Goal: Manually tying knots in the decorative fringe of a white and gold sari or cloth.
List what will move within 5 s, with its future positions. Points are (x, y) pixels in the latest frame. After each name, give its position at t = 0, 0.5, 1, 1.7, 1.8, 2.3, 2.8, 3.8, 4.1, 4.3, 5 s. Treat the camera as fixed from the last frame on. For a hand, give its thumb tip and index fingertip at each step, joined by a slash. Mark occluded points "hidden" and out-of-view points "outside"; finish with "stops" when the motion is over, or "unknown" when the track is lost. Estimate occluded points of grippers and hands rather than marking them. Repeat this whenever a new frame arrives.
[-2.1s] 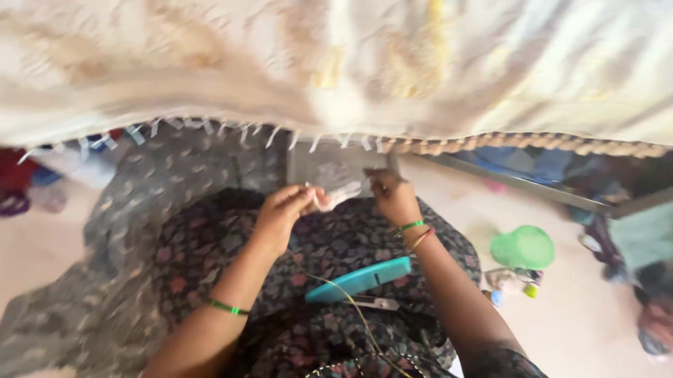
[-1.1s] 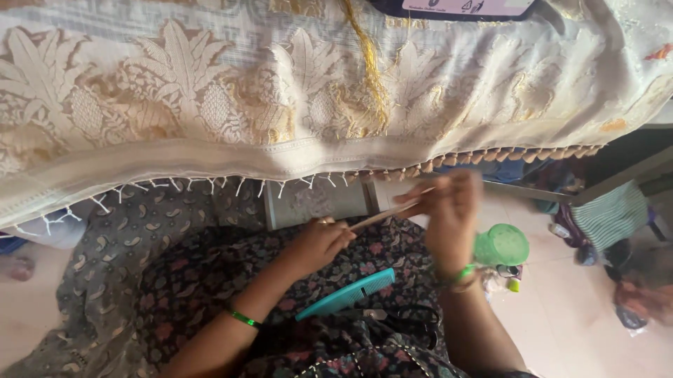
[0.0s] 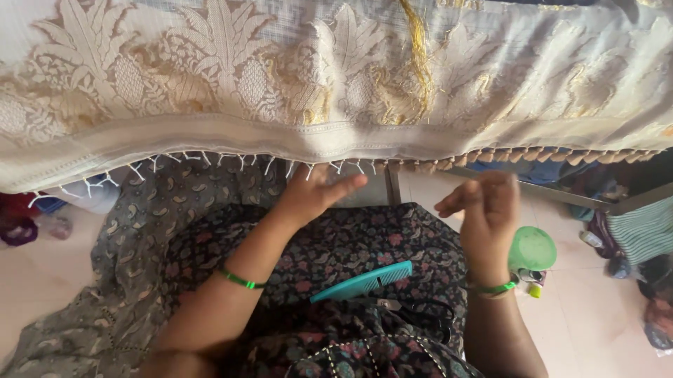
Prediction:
pinkish-beige tassel thread bundle: (452, 202) (412, 222) (383, 231) (381, 211) (380, 209) (385, 209) (383, 212) (372, 223) (389, 197) (376, 212) (383, 198)
left hand: (362, 184)/(343, 150) (370, 169)/(368, 155) (367, 182)/(372, 180) (371, 197)/(376, 193) (371, 197)/(377, 194) (374, 197)/(379, 196) (378, 201)/(383, 197) (391, 191)/(401, 193) (386, 182)/(395, 189) (391, 187)/(392, 199) (388, 178)/(396, 191)
right hand: (478, 180)/(481, 179) (425, 199)/(429, 193) (397, 204)/(392, 189) (399, 196)/(391, 185) (401, 196)/(392, 186) (403, 193)/(394, 185) (395, 199)/(396, 193) (418, 186)/(423, 179) (409, 182)/(415, 181) (411, 174)/(422, 172) (431, 160)/(443, 158)

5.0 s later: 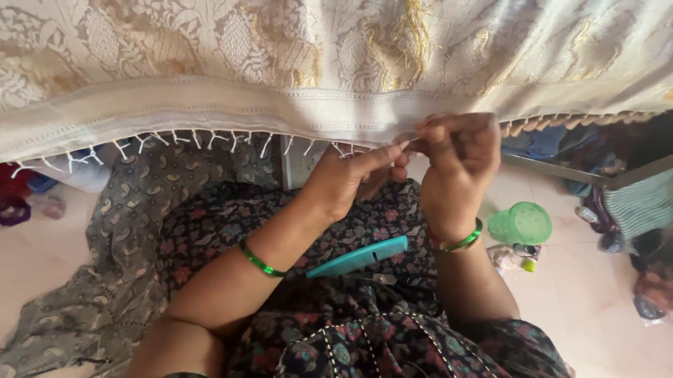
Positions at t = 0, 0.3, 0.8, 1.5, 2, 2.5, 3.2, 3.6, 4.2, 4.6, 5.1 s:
teal plastic comb: (359, 257) (359, 257) (359, 257) (359, 257) (359, 257) (359, 257) (460, 166) (457, 163) (433, 170) (362, 264) (372, 279)
pinkish-beige tassel thread bundle: (385, 170) (428, 142) (460, 137) (374, 183) (368, 165) (362, 170) (358, 182) (375, 146) (372, 155) (372, 160) (371, 179)
left hand: (391, 149)/(399, 163) (393, 160)/(398, 170) (384, 165)/(391, 170) (380, 168)/(388, 165) (365, 160)/(370, 166) (376, 142)/(384, 149) (379, 142)/(385, 150) (379, 142)/(384, 151) (379, 144)/(381, 153) (375, 164)/(380, 169) (369, 181)/(367, 175)
right hand: (436, 129)/(449, 127) (539, 94)/(564, 79) (587, 106)/(593, 103) (398, 223)/(381, 227) (377, 146)/(371, 157) (388, 181)/(379, 183) (425, 179)/(420, 166) (428, 176)/(421, 163) (420, 172)/(410, 161) (372, 260)/(366, 241) (379, 157)/(367, 165)

